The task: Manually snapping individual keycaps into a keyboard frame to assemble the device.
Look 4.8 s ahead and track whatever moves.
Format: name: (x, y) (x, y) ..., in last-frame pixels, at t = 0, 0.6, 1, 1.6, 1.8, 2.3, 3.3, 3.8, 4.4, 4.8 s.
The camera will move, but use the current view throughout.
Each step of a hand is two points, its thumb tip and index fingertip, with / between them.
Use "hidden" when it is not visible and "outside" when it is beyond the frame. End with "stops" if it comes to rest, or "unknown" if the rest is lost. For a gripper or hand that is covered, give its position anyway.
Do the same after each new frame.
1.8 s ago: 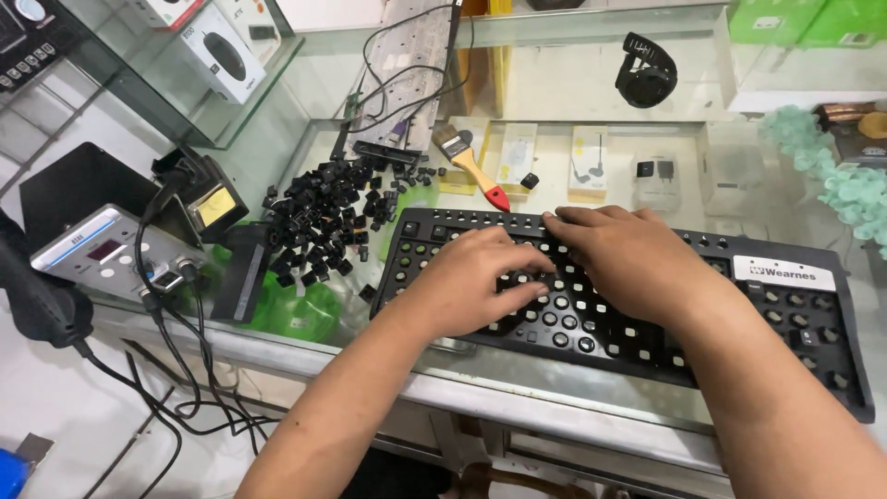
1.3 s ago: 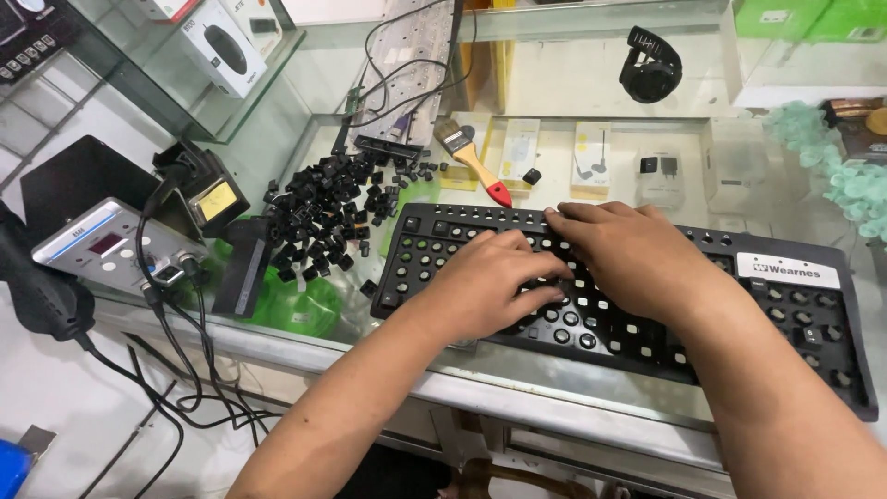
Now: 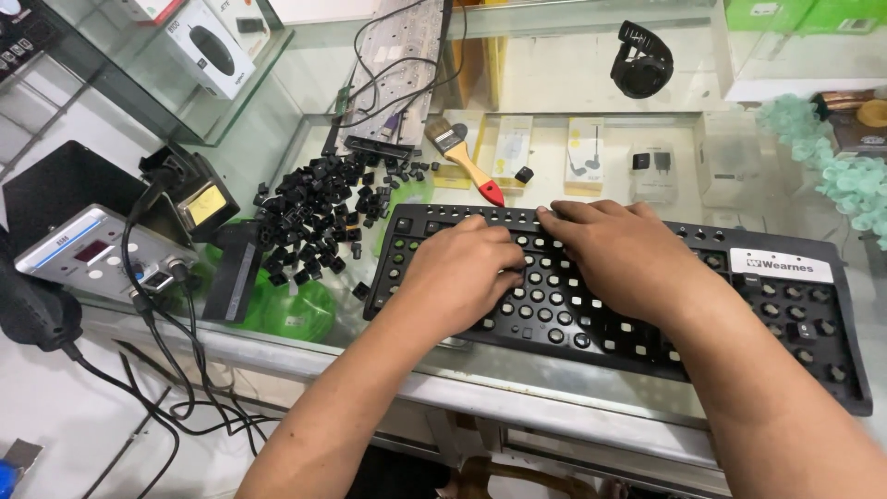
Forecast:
black keycap: hidden hidden hidden hidden (314, 227) (438, 247) (473, 259) (478, 265) (491, 265) (493, 265)
left hand: (513, 279)/(515, 272) (497, 298)/(517, 280) (380, 279)/(400, 241) (301, 244)/(320, 228) (307, 238)/(318, 215) (437, 260)/(447, 241) (470, 267)/(475, 257) (474, 275)/(480, 263) (485, 268)/(494, 262) (486, 268)/(489, 269)
right hand: (576, 249)/(542, 225) (580, 250)/(543, 224) (605, 252)/(540, 214) (593, 250)/(538, 215) (587, 250)/(538, 215) (511, 264)/(493, 231) (536, 263)/(530, 255) (534, 266)/(527, 257) (533, 272)/(528, 257) (532, 275)/(531, 262)

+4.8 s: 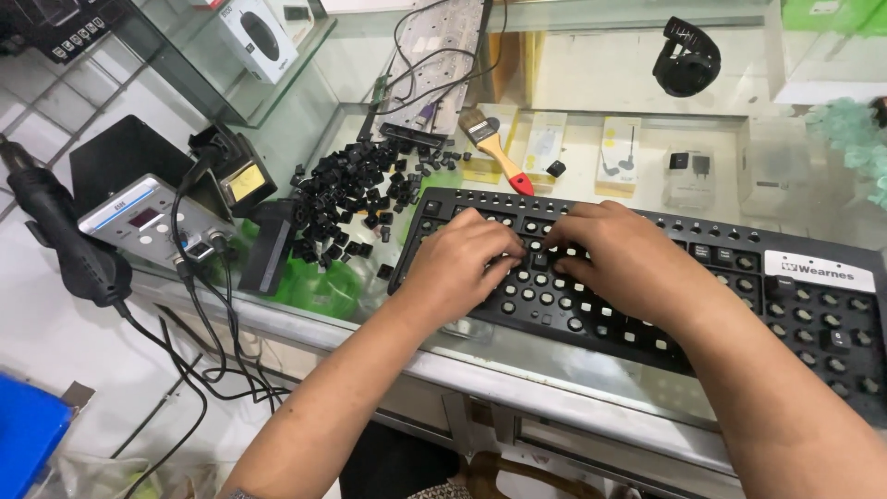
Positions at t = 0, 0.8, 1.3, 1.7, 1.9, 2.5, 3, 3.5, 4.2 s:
black keycap: hidden hidden (359, 252) (394, 253) (458, 289) (496, 286) (656, 183) hidden hidden
left hand: (513, 257)/(516, 258) (476, 225)/(492, 219) (359, 265)/(370, 239) (387, 255)/(396, 241) (451, 299)/(452, 281) (488, 290)/(481, 275) (434, 289)/(437, 285) (360, 214)/(369, 203) (357, 177)/(384, 177)
right hand: (559, 267)/(559, 254) (562, 266)/(554, 256) (559, 266)/(547, 255) (537, 268)/(531, 241) (488, 327)/(484, 280) (505, 299)/(490, 277) (667, 190)/(654, 186) (651, 194)/(641, 188) (634, 183)/(628, 181)

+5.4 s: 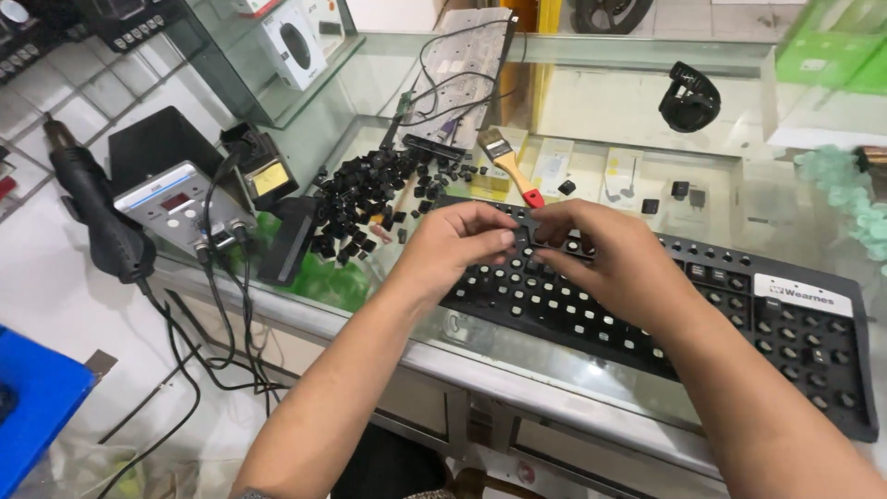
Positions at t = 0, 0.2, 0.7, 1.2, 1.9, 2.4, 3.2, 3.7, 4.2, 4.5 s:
black keycap: (523, 237) (544, 237) (594, 185) (582, 187) (698, 350) (685, 353) stops
left hand: (512, 237)/(513, 223) (537, 233)/(539, 220) (587, 191)/(602, 159) (575, 202)/(580, 174) (593, 263)/(610, 252) (593, 263)/(610, 254) (590, 265)/(606, 254) (595, 267)/(605, 258) stops
right hand: (543, 259)/(534, 221) (554, 253)/(548, 230) (609, 192)/(619, 143) (591, 190)/(588, 177) (710, 368)/(704, 340) (693, 359)/(690, 341) (690, 355)/(686, 340) stops

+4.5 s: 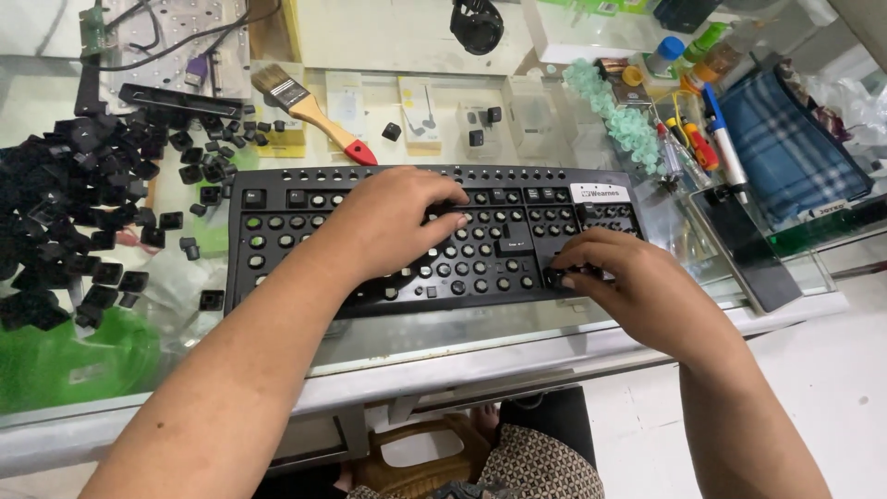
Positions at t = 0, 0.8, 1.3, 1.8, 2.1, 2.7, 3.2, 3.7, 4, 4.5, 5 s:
black keycap: (554, 276) (552, 274) (552, 272) (573, 277) stops
black keycap: hidden hidden hidden hidden hidden hidden (285, 216) (485, 369) (469, 383) (514, 119) (492, 191)
left hand: (463, 219)/(463, 205) (463, 220)/(464, 206) (465, 219)/(465, 205) (457, 198)/(465, 190) (378, 105)/(385, 92) (163, 180)/(207, 154) (283, 238)/(278, 194) (477, 364)/(476, 343) (467, 366)/(452, 337) (297, 140)/(294, 126) (313, 174)/(315, 167)
right hand: (565, 279)/(551, 268) (562, 278)/(554, 267) (560, 282)/(561, 275) (589, 275)/(569, 261) (574, 304)/(558, 283) (567, 284)/(576, 275) (578, 286)/(585, 266) (489, 386)/(494, 339) (476, 397)/(469, 361) (518, 131)/(511, 102) (500, 194)/(492, 182)

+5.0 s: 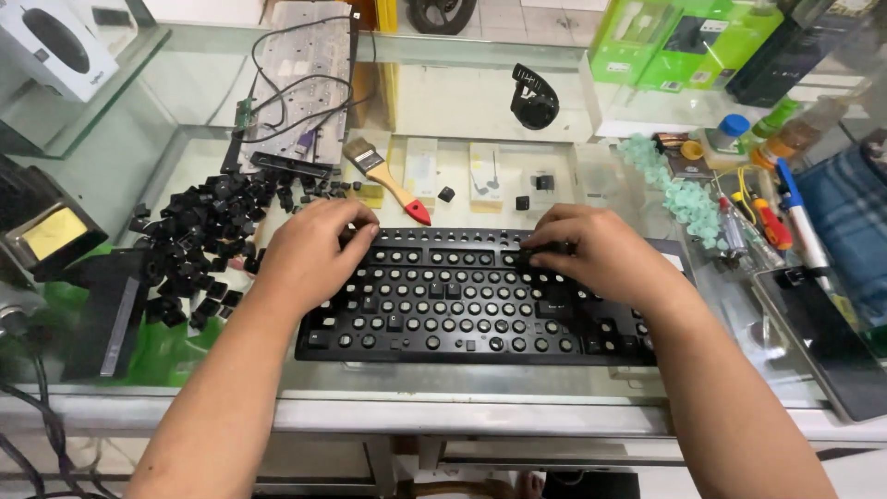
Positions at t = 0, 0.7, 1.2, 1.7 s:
left hand: (369, 230)/(372, 224) (370, 224)/(370, 219) (302, 212)/(294, 209) (311, 200)/(324, 190)
right hand: (532, 258)/(525, 247) (533, 258)/(528, 255) (555, 265)/(527, 236) (548, 248)/(527, 212)

